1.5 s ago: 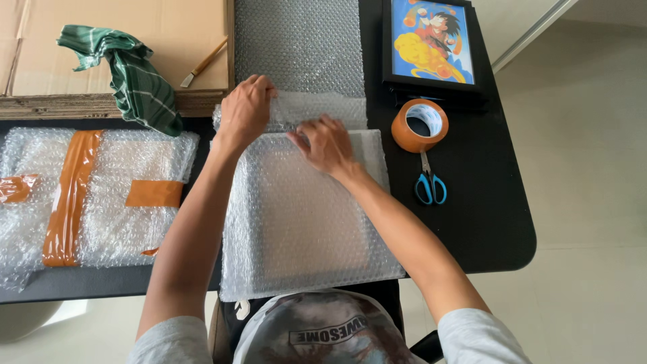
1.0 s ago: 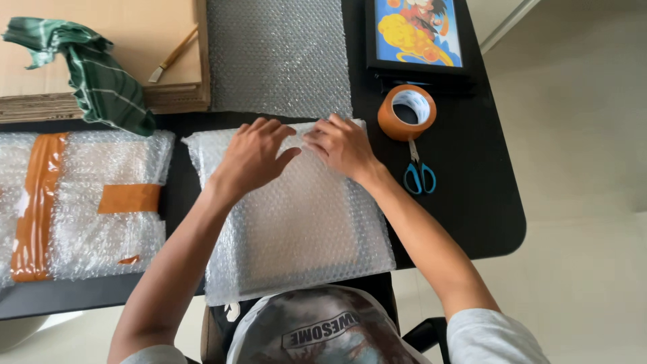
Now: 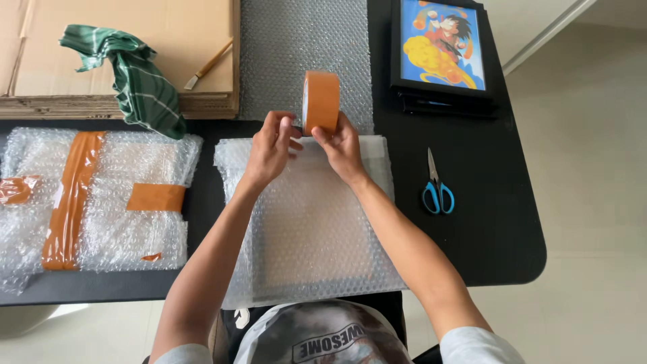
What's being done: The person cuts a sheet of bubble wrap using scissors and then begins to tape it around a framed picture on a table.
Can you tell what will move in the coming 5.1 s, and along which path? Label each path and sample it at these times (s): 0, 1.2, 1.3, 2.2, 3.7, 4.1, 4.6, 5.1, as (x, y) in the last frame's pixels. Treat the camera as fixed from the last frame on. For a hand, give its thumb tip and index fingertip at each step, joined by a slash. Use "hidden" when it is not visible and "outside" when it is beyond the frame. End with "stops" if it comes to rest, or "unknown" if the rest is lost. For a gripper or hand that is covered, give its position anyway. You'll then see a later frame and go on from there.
orange packing tape roll: (320, 102) (306, 115) (300, 117) (291, 124) (298, 115) stops
left hand: (284, 119)/(293, 119) (304, 152)/(299, 122) (299, 140)/(291, 113) (289, 154)/(283, 114) (296, 151)/(294, 129) (299, 153)/(299, 133) (294, 146)/(295, 128) (295, 148)/(292, 129)
right hand: (313, 128)/(320, 116) (320, 130)/(315, 126) (316, 136)/(314, 115) (297, 152)/(307, 121) (294, 150)/(299, 142) (295, 159)/(301, 147) (294, 150)/(297, 148) (290, 153)/(292, 151)

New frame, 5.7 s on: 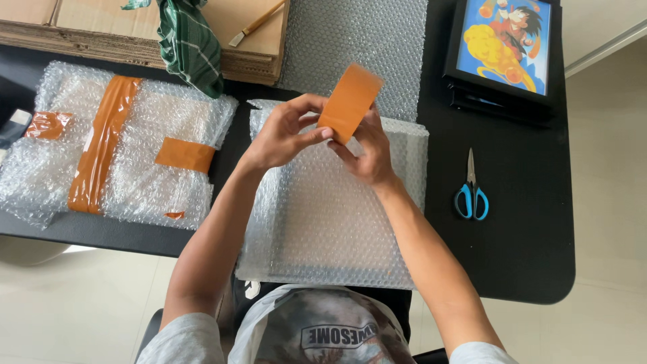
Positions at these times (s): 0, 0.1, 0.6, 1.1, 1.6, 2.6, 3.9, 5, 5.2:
orange packing tape roll: (350, 103) (346, 99) (354, 95) (357, 105) (348, 95) (353, 102) (339, 91) (331, 89) (331, 89)
left hand: (337, 133)/(338, 110) (338, 137)/(335, 110) (337, 124)/(339, 108) (336, 130)/(342, 111) (328, 115)/(333, 100) (332, 133)/(339, 114) (327, 113)/(332, 99) (340, 122)/(325, 96) (340, 121)/(324, 95)
right hand: (326, 141)/(334, 130) (323, 136)/(331, 129) (338, 127)/(336, 121) (326, 141)/(334, 123) (331, 126)/(335, 128) (325, 133)/(338, 131) (327, 132)/(333, 126) (345, 117)/(351, 110) (344, 117)/(349, 111)

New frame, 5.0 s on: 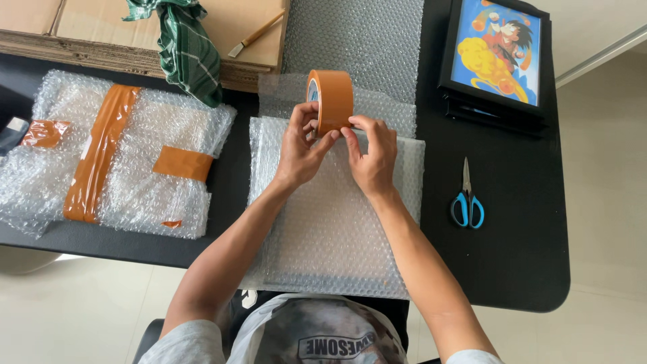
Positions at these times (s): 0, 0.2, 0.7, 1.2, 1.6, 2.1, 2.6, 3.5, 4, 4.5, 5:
left hand: (339, 133)/(323, 108) (339, 132)/(323, 107) (340, 130)/(325, 105) (343, 132)/(329, 107) (345, 133)/(334, 105) (348, 136)/(339, 109) stops
right hand: (343, 129)/(350, 122) (343, 128)/(348, 122) (345, 127)/(348, 122) (350, 127)/(349, 120) (353, 127)/(348, 124) (357, 127)/(345, 136) (353, 128)/(341, 121) (354, 128)/(345, 124) (353, 128)/(343, 126) (354, 129)/(344, 136) (353, 128)/(346, 130)

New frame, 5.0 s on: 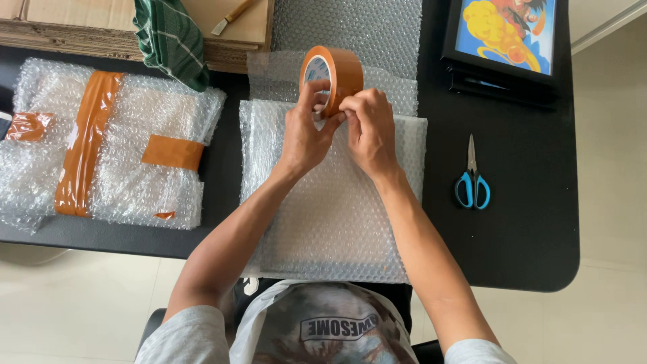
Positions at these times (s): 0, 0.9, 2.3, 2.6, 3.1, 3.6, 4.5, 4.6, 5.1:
orange packing tape roll: (331, 81) (331, 80) (342, 83) (356, 90) (349, 95) stops
left hand: (345, 116)/(333, 85) (344, 116)/(333, 85) (342, 117)/(327, 80) (334, 112)/(330, 69) (334, 99)/(332, 91) (330, 96)/(321, 99) (328, 99)/(333, 103) (327, 99)/(333, 101) (322, 105)/(335, 99)
right hand: (346, 106)/(339, 108) (349, 105)/(334, 112) (348, 111)/(371, 71) (355, 108)/(385, 66) (354, 111)/(390, 66) (342, 119)/(379, 68) (345, 109)/(361, 73) (344, 110)/(358, 78) (342, 110)/(355, 79)

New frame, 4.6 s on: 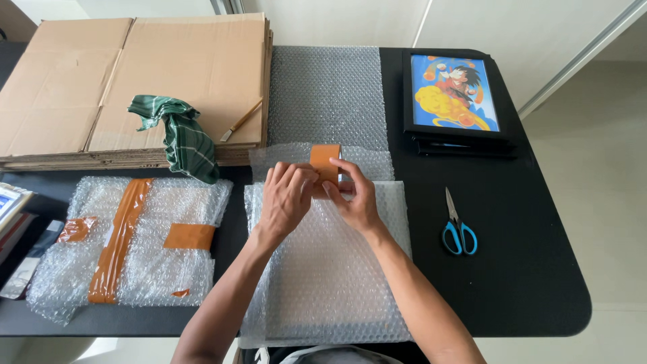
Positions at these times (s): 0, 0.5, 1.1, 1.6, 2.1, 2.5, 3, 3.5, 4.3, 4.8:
orange packing tape roll: (325, 171) (325, 171) (322, 171) (323, 169) (328, 168) (322, 167) (326, 169) (326, 193) (340, 202) (353, 201)
left hand: (310, 178)/(314, 179) (307, 183)/(316, 177) (317, 178)/(320, 171) (314, 179)/(320, 180) (320, 168)/(323, 170) (318, 173)/(321, 171) (326, 167)/(332, 167) (326, 152)/(326, 153) (345, 170)/(345, 169) (345, 140)/(335, 98)
right hand: (324, 185)/(331, 159) (323, 185)/(329, 160) (322, 186)/(332, 157) (322, 183)/(331, 156) (318, 194)/(335, 154) (320, 188)/(342, 146) (330, 179)/(356, 147) (338, 175)/(345, 155) (333, 185)/(336, 175) (368, 175)/(368, 180)

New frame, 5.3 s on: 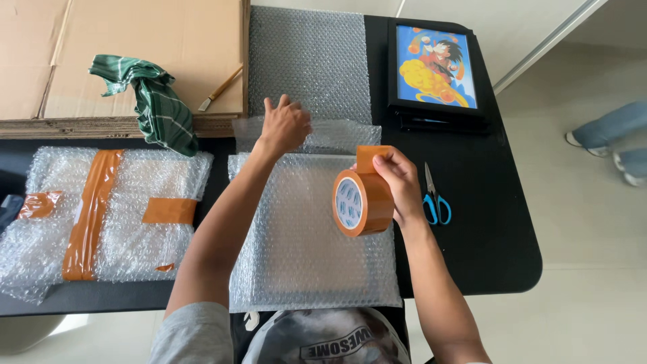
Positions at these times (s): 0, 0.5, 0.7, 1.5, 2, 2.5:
orange packing tape roll: (363, 202) (355, 213) (335, 210) (327, 194) (324, 191) (325, 202)
left hand: (309, 130)/(306, 126) (306, 178)/(306, 180) (305, 184)/(305, 184) (292, 183)/(315, 166) (296, 181)/(306, 177) (300, 181)/(313, 167)
right hand: (364, 155)/(366, 165) (348, 168)/(351, 175) (327, 169)/(333, 177) (320, 170)/(324, 178) (335, 160)/(330, 171) (320, 217)/(329, 222)

